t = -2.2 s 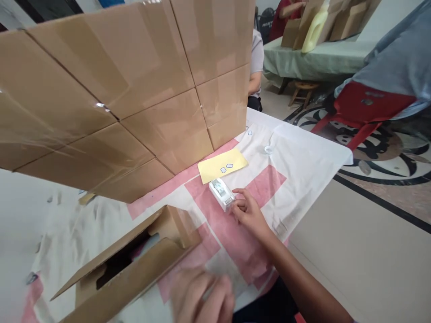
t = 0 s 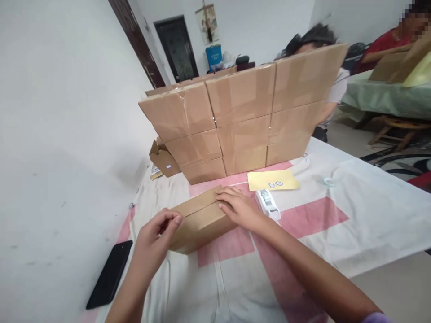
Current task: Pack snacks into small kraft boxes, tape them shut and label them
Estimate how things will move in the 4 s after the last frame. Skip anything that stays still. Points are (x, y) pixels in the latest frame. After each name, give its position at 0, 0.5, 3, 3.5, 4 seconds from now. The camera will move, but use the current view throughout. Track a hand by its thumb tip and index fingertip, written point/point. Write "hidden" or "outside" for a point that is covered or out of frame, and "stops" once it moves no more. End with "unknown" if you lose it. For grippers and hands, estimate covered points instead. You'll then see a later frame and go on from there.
small kraft box: (200, 220) (199, 215) (325, 135) (325, 135) hidden
piece of clear tape: (181, 216) (202, 207) hidden hidden hidden
left hand: (180, 215)/(180, 223) (200, 207)/(199, 214) unknown
right hand: (220, 202)/(213, 199) (222, 205)/(214, 198) (316, 197)/(315, 203) (248, 251)/(258, 267) (168, 173)/(171, 158)

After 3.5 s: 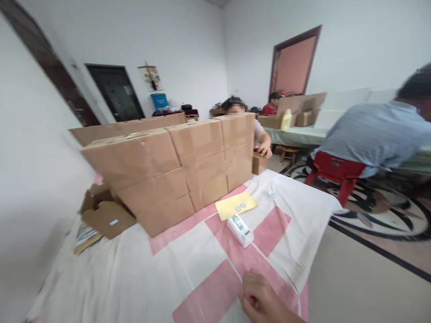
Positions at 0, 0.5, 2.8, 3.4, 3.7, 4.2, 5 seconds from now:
small kraft box: (108, 214) (103, 213) (216, 319) (210, 295) (211, 303) (213, 301) (204, 270)
blue snack packet: (88, 237) (88, 237) (154, 290) hidden hidden hidden hidden
right hand: (241, 291)/(256, 303) (117, 231)/(121, 209) (245, 269)/(239, 273) (237, 266)/(233, 233) (241, 265)/(233, 245) (230, 262)/(225, 225) (242, 225)/(242, 224)

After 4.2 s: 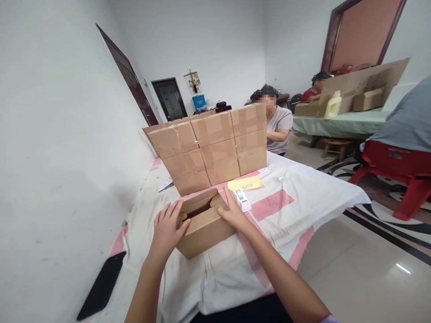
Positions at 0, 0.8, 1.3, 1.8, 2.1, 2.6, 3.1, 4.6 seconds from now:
small kraft box: (204, 224) (205, 214) (205, 214) (205, 214) (206, 213) (194, 206) stops
left hand: (187, 220)/(185, 204) (197, 220)/(194, 207) (196, 219)/(193, 205) (197, 218)/(193, 205) (206, 208)/(198, 196) (244, 208)/(239, 190) (247, 211)/(241, 192) (237, 210)/(238, 208)
right hand: (219, 209)/(220, 187) (241, 197)/(243, 198) (239, 199)/(242, 200) (241, 199)/(244, 199) (241, 199)/(243, 200) (247, 202)/(246, 206) (248, 204)/(246, 206) (239, 206)/(241, 211)

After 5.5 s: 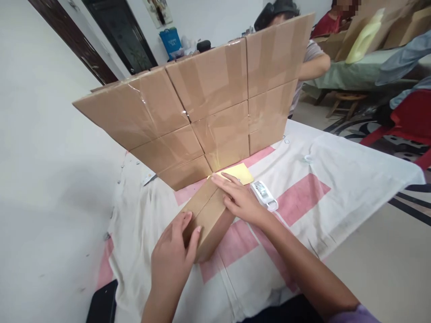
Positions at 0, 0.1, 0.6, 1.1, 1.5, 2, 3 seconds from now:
small kraft box: (207, 218) (205, 219) (199, 225) stops
piece of clear tape: (233, 214) (229, 213) (208, 205) (209, 203) (212, 202) stops
left hand: (195, 228)/(188, 215) (196, 230)/(192, 217) (207, 207)/(197, 216) (210, 206)/(199, 212) stops
right hand: (227, 198)/(211, 182) (226, 198)/(209, 189) (224, 203)/(210, 194) stops

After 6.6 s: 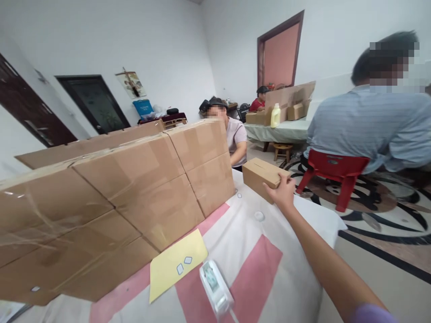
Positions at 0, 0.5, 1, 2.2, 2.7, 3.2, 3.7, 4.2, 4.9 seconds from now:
small kraft box: (264, 179) (217, 176) hidden hidden hidden hidden hidden hidden hidden
small kraft box: (32, 293) (32, 293) (25, 270) outside hidden hidden hidden outside outside
white Super Meal snack packet: (23, 303) (23, 303) (3, 298) outside hidden hidden outside outside outside
right hand: (263, 184)/(278, 172) (178, 255)/(176, 243) (0, 305)/(44, 254) outside unknown

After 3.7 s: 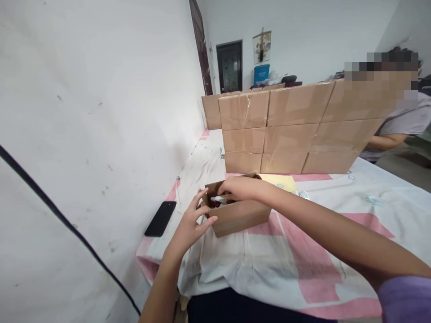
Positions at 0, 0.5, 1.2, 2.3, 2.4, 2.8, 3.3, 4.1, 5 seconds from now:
small kraft box: (237, 208) (240, 206) (240, 205) (224, 207) (224, 207) (224, 207) (224, 207) (230, 200) (226, 205)
white Super Meal snack packet: (222, 199) (236, 194) (236, 194) (236, 194) (236, 194) (236, 194) (236, 194) (236, 194) hidden
white tape dispenser: (304, 195) (304, 195) (303, 205) (308, 205) (308, 200) (310, 205) (310, 206) (291, 177) hidden
left hand: (215, 217)/(215, 216) (217, 202)/(209, 182) (244, 217)/(240, 194) (298, 217)/(309, 204) (308, 219)/(316, 201) (309, 215)/(309, 195) (310, 216)/(309, 196) (238, 196)/(240, 173) (234, 197)/(231, 186)
right hand: (229, 199)/(227, 200) (261, 192)/(260, 174) (310, 206)/(314, 211) (314, 213)/(319, 202) (313, 211)/(319, 203) (312, 211)/(319, 208) (313, 218)/(320, 218) (282, 199)/(282, 179) (234, 185)/(232, 185)

